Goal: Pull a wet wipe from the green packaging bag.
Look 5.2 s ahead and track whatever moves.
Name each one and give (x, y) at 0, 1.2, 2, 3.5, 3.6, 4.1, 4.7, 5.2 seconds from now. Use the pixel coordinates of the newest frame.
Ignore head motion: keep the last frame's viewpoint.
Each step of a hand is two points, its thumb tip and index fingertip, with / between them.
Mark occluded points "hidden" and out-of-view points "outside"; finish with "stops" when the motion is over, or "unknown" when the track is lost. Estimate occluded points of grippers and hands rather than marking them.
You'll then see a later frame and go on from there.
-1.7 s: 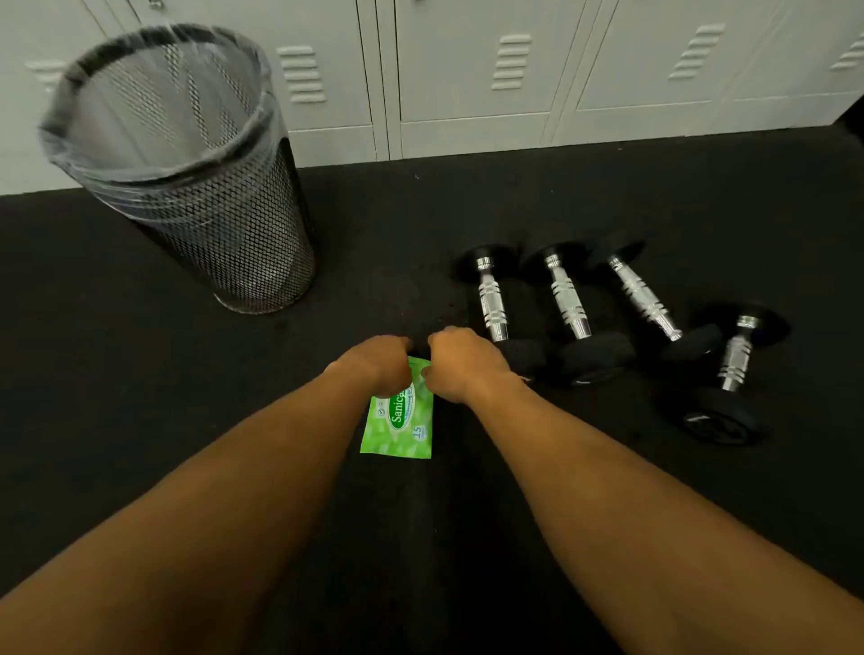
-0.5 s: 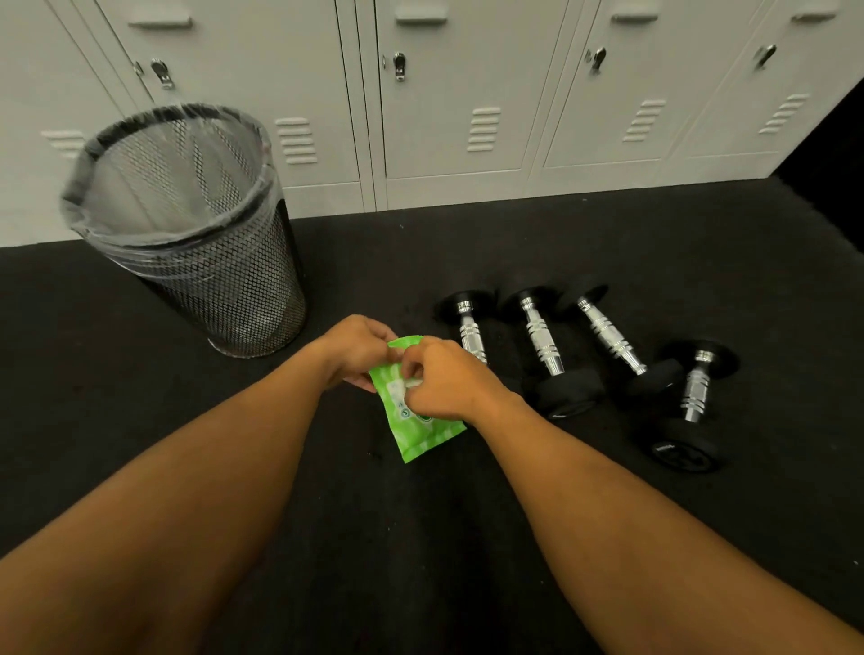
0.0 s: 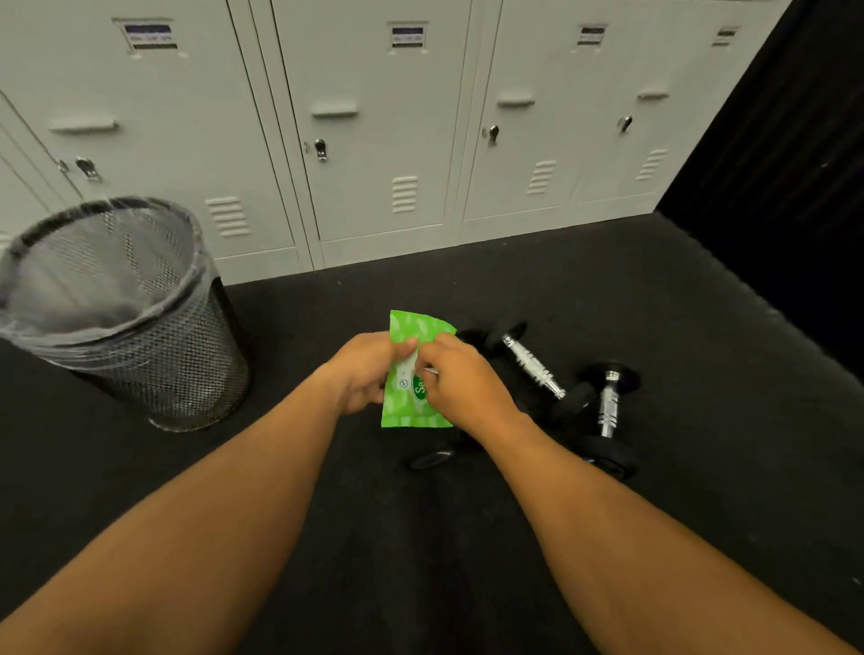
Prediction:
green wet wipe packet: (419, 373) (488, 348) (486, 345) (473, 328) (475, 324) (476, 335) (468, 331) (463, 337)
white wet wipe: hidden hidden (496, 341) (496, 310) (491, 307) (492, 314) (488, 301) (481, 312)
left hand: (416, 342)/(428, 347) (482, 316)/(497, 323) (475, 311)/(492, 317) (475, 314)/(483, 307) (489, 336)/(489, 306) (480, 374)/(488, 326) (469, 368)/(478, 321) (457, 297)/(475, 320)
right hand: (427, 371)/(419, 369) (498, 344)/(496, 355) (520, 341)/(513, 346) (510, 298)/(506, 294) (514, 296)/(510, 294) (503, 291)/(505, 292) (505, 318)/(502, 286) (481, 322)/(499, 321)

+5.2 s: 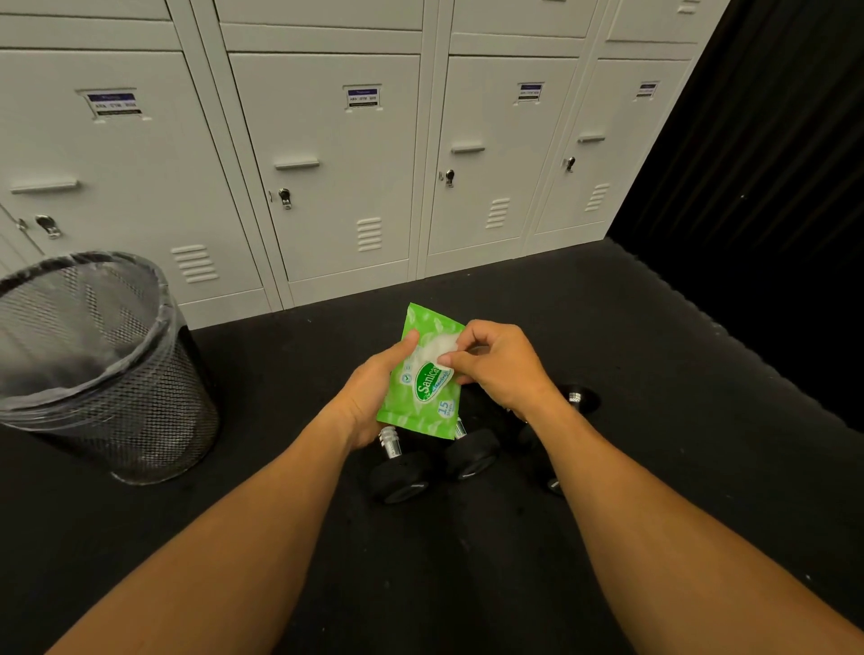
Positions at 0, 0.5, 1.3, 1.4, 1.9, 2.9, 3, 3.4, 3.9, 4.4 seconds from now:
white wet wipe: (440, 351) (437, 362) (450, 365) (449, 366) (447, 360) (439, 363) (435, 364) (452, 356) (454, 366) (466, 349)
left hand: (418, 337)/(437, 356) (441, 365)/(442, 360) (446, 366)/(445, 355) (449, 365)/(446, 356) (434, 381)/(437, 360) (432, 387)/(435, 370) (427, 384)/(429, 369) (426, 378)/(442, 359) (430, 373)/(447, 363) (421, 386)/(437, 369)
right hand: (441, 360)/(457, 359) (446, 362)/(448, 358) (460, 356)/(453, 355) (459, 360)/(451, 357) (468, 351)/(469, 350) (447, 354)/(444, 355) (441, 357)/(439, 357) (485, 338)/(481, 340) (480, 328)/(477, 334) (501, 332)/(496, 330)

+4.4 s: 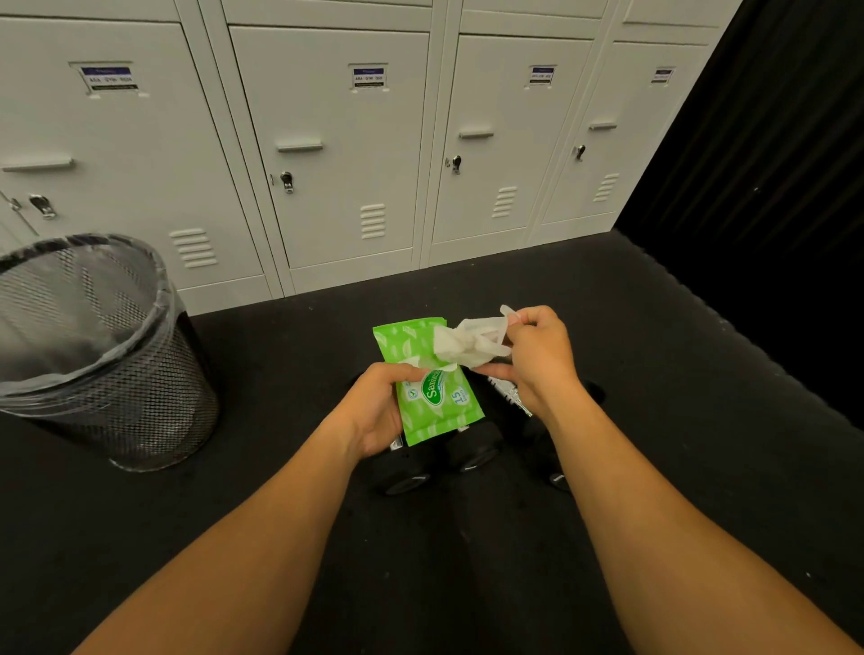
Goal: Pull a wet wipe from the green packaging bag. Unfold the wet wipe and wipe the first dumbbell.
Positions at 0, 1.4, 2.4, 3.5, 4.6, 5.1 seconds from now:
green wet wipe packet: (428, 382) (292, 527) stops
white wet wipe: (473, 342) (395, 353) (465, 312) (565, 341) (582, 365) (611, 370)
left hand: (426, 378)/(442, 361) (388, 371)/(386, 340) (456, 291)/(455, 284) (548, 341)/(550, 310) (570, 341)/(572, 334) (574, 375)/(571, 372)
right hand: (509, 325)/(503, 322) (394, 370)/(402, 340) (474, 281)/(474, 277) (578, 332)/(587, 296) (596, 362)/(584, 351) (617, 370)/(620, 363)

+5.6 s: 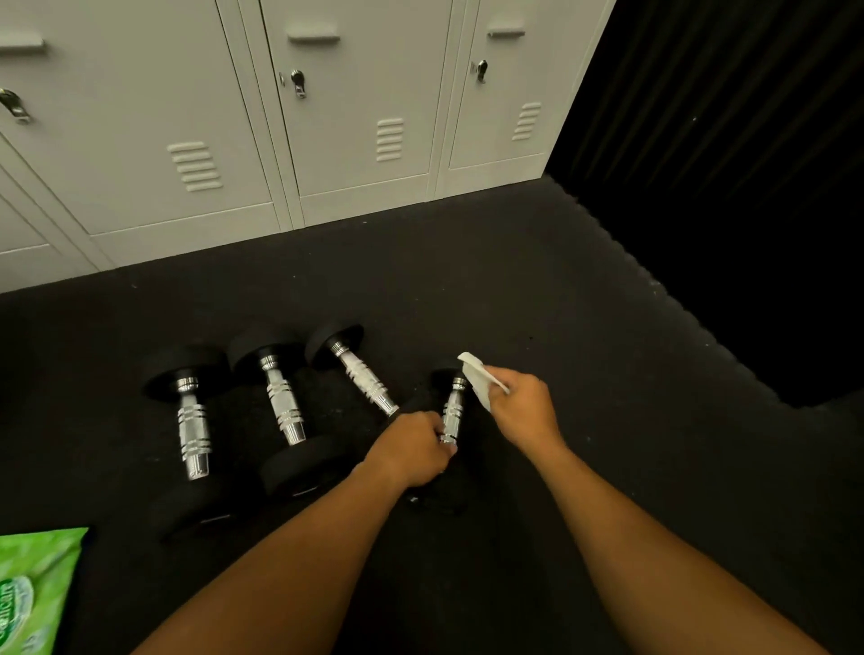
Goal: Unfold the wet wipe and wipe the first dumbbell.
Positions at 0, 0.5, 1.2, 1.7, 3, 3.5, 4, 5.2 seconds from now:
white wet wipe: (481, 380) (448, 393) (458, 406) (454, 431) (470, 406) (472, 405) (482, 464) (491, 459)
small black dumbbell with chrome handle: (452, 416) (450, 427) (462, 428) (463, 423) (471, 441) (471, 443) (474, 433) (473, 434)
left hand: (455, 446)/(447, 437) (472, 491)/(440, 425) (487, 504)/(428, 432) (481, 505)/(426, 434) (486, 498)/(432, 445) (483, 496)/(434, 449) (484, 495)/(431, 445) (480, 496)/(427, 442)
right hand: (499, 388)/(482, 366) (465, 429)/(444, 393) (465, 443)/(439, 422) (463, 486)/(431, 458) (486, 431)/(462, 401) (489, 438)/(464, 397) (490, 484)/(468, 481) (509, 462)/(491, 447)

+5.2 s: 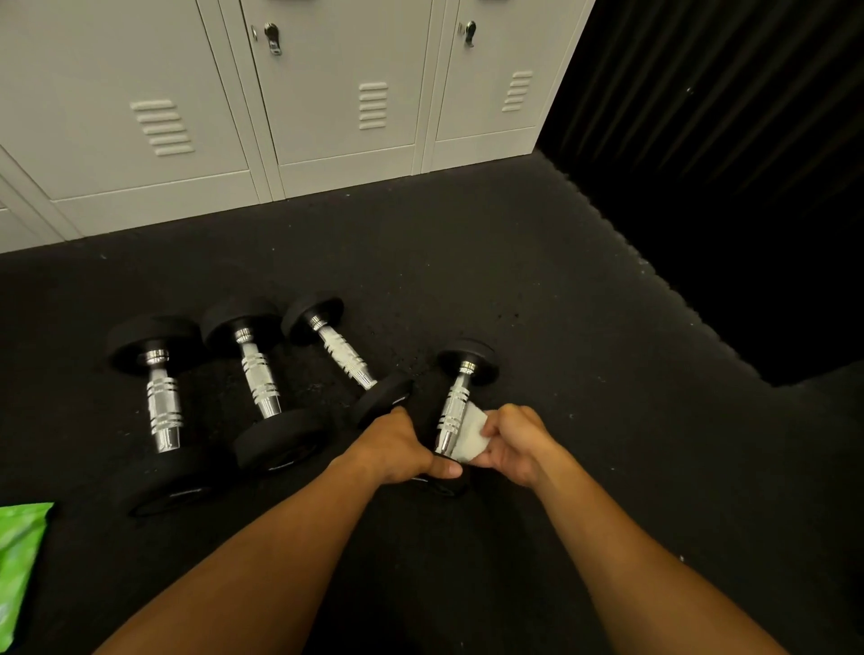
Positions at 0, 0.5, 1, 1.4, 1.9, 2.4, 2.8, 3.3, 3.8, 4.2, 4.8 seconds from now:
white wet wipe: (471, 434) (451, 382) (450, 369) (458, 385) (453, 391) (475, 390) (447, 435) (467, 383) (446, 411) (444, 400) (443, 432)
right hand: (488, 436)/(471, 422) (468, 420)/(449, 378) (453, 402)/(449, 395) (484, 423)/(452, 379) (471, 427)/(446, 390) (474, 391)/(457, 392) (466, 429)/(445, 425) (465, 405)/(456, 382) (456, 445)/(429, 430) (461, 427)/(438, 416) (473, 462)/(430, 447)

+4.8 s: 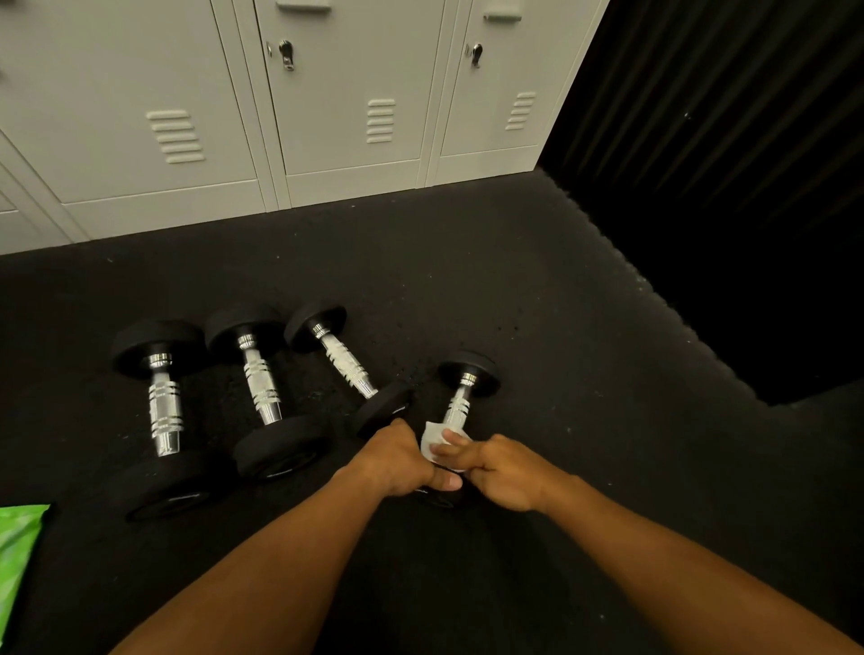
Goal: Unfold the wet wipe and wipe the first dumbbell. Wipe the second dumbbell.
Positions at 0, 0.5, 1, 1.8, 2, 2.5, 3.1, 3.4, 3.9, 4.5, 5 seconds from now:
white wet wipe: (443, 443) (468, 458) (470, 408) (450, 386) (444, 352) (428, 344) (446, 337) (452, 338) (432, 331) (337, 405) (357, 421)
small black dumbbell with chrome handle: (456, 415) (454, 417) (454, 417) (461, 379) (453, 343) (431, 328) (424, 332) stops
small black dumbbell with chrome handle: (346, 362) (346, 362) (346, 362) (346, 362) (346, 362) (347, 363) (347, 364) (344, 362) (351, 382) (365, 446) (369, 452)
left hand: (460, 483)/(409, 435) (459, 481)/(407, 432) (460, 482)/(407, 431) (479, 436)/(442, 409) (445, 379)/(430, 378) (350, 353)/(329, 372) (380, 372)/(358, 379) (387, 384)/(363, 384) (379, 416)/(362, 402) (379, 492)/(372, 468) (389, 517)/(351, 488)
right hand: (472, 474)/(429, 457) (482, 454)/(460, 442) (480, 404)/(469, 398) (449, 374)/(451, 373) (439, 341)/(444, 339) (420, 334)/(431, 327) (448, 323)/(443, 334) (458, 322)/(453, 336) (438, 318)/(428, 318) (363, 429)/(332, 407) (379, 462)/(343, 433)

